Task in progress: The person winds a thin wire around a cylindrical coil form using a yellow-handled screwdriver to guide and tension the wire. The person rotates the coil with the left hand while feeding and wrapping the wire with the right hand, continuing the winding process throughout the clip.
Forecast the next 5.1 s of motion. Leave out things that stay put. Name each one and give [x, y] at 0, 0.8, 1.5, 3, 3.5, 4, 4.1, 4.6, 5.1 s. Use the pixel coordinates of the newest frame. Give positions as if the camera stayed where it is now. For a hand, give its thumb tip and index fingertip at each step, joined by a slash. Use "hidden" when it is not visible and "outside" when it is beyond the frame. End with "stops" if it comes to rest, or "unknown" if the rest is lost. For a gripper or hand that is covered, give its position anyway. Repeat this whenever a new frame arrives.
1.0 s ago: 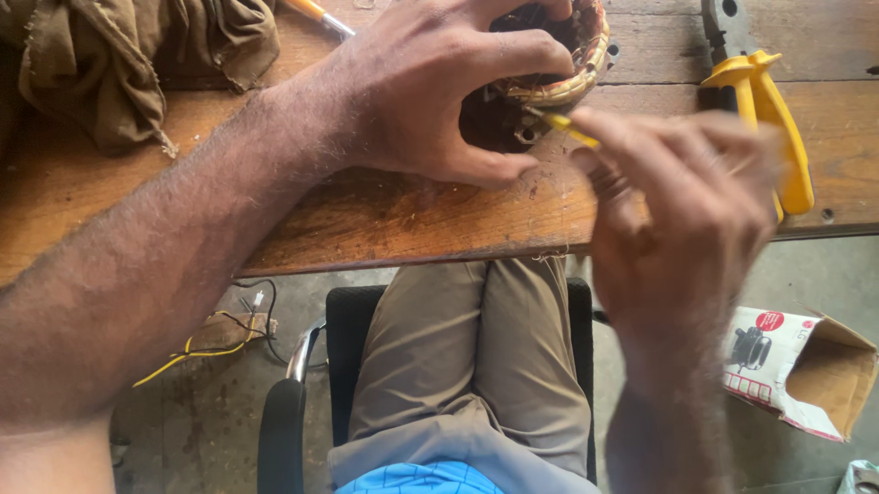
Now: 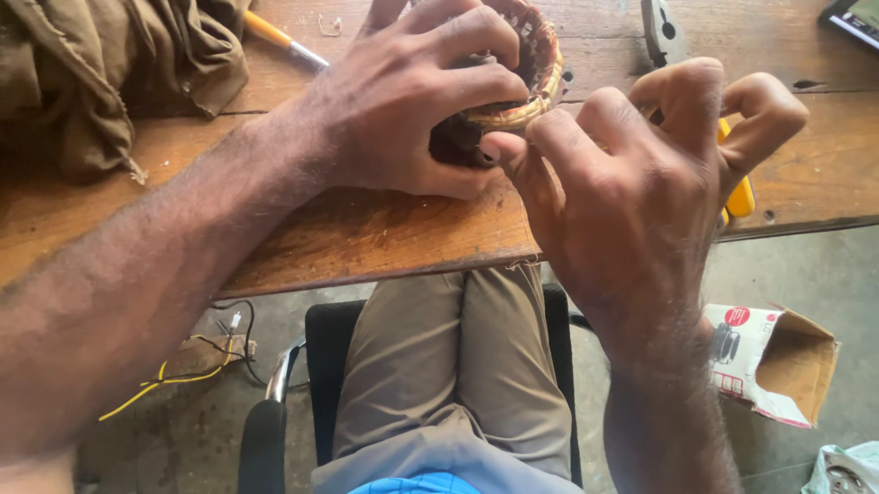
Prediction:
motor stator with copper windings: [492, 82] [489, 82] [488, 82] [472, 31] [469, 31] [471, 31] [471, 31] [475, 25] [479, 23]
small yellow screwdriver: hidden hidden hidden [521, 111] [535, 65] [509, 71] [541, 72] [553, 93] [538, 43]
thin wire strand: [523, 262] [524, 263] [522, 261] [517, 265] [517, 265] [512, 216] [510, 184] stops
left hand: [474, 171]/[506, 96] [475, 172]/[508, 91] [473, 171]/[499, 92] [430, 84]/[451, 27] [439, 101]/outside unknown
right hand: [523, 168]/[557, 151] [496, 152]/[542, 146] [484, 150]/[519, 133] [494, 122]/[519, 92] [519, 88]/[517, 71] [501, 90]/[510, 83] [535, 90]/[537, 80] [550, 111]/[550, 93] [535, 63]/[530, 52]

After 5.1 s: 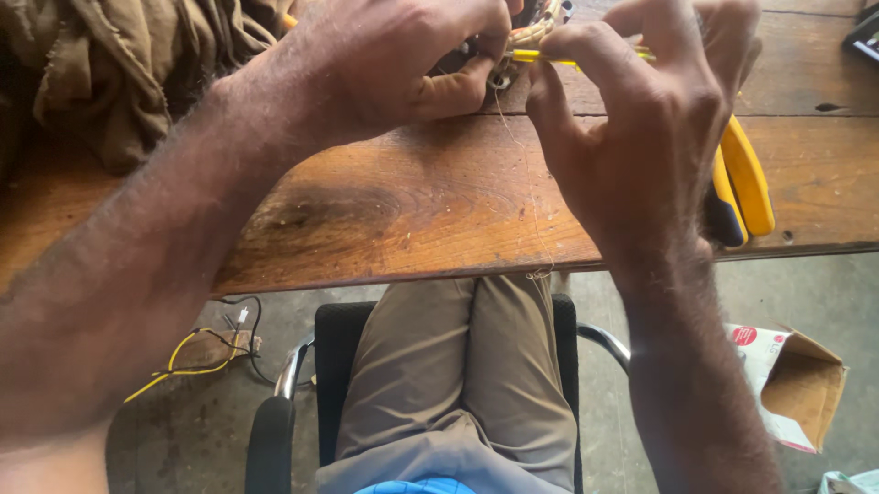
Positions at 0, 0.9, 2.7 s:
motor stator with copper windings: [508, 34] [490, 39] [500, 36]
small yellow screwdriver: [566, 56] [546, 73] hidden
thin wire strand: [530, 192] [535, 204] [602, 179]
left hand: [484, 69]/[480, 47] [488, 105]/[495, 26] [503, 19]/[491, 21]
right hand: [561, 75]/[558, 64] [522, 90]/[554, 85] [615, 3]/outside

